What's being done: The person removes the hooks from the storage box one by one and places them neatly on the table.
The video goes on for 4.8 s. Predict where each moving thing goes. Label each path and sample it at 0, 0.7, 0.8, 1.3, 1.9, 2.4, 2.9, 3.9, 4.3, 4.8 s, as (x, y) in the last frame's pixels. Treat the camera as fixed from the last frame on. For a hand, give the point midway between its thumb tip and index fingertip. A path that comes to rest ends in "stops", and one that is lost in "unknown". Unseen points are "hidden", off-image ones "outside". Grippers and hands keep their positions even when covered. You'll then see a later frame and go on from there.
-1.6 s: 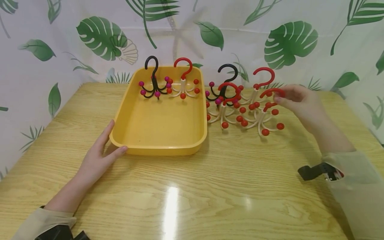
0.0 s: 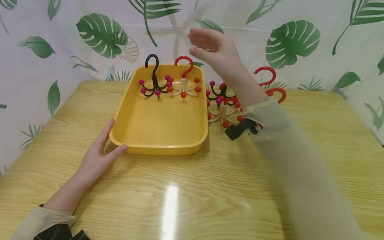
black multi-prong hook with magenta balls: (155, 80) (155, 80) (155, 80) (155, 80) (153, 82) (152, 84) (152, 79) (170, 106) (195, 108) (229, 118)
right hand: (197, 48) (160, 57) (157, 60) (158, 68) (155, 74) (154, 83) (158, 75) (175, 82) (206, 77) (236, 90)

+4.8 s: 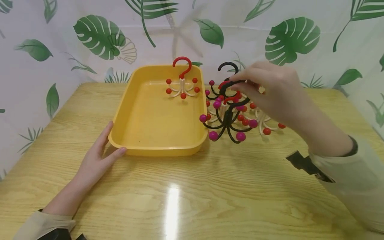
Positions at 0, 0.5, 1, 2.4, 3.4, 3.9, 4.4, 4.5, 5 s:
black multi-prong hook with magenta balls: (228, 117) (233, 124) (234, 128) (224, 130) (220, 134) stops
right hand: (235, 89) (242, 100) (239, 107) (230, 112) (230, 98) (202, 85) (168, 65) (165, 61) (176, 54)

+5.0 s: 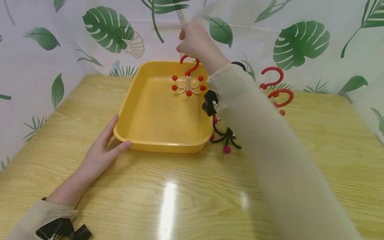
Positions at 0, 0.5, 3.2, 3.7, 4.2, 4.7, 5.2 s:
cream multi-prong hook with red top and red balls: (188, 79) (189, 80) hidden (288, 134) (286, 134) (284, 136) (279, 139)
right hand: (184, 51) (194, 65) unknown

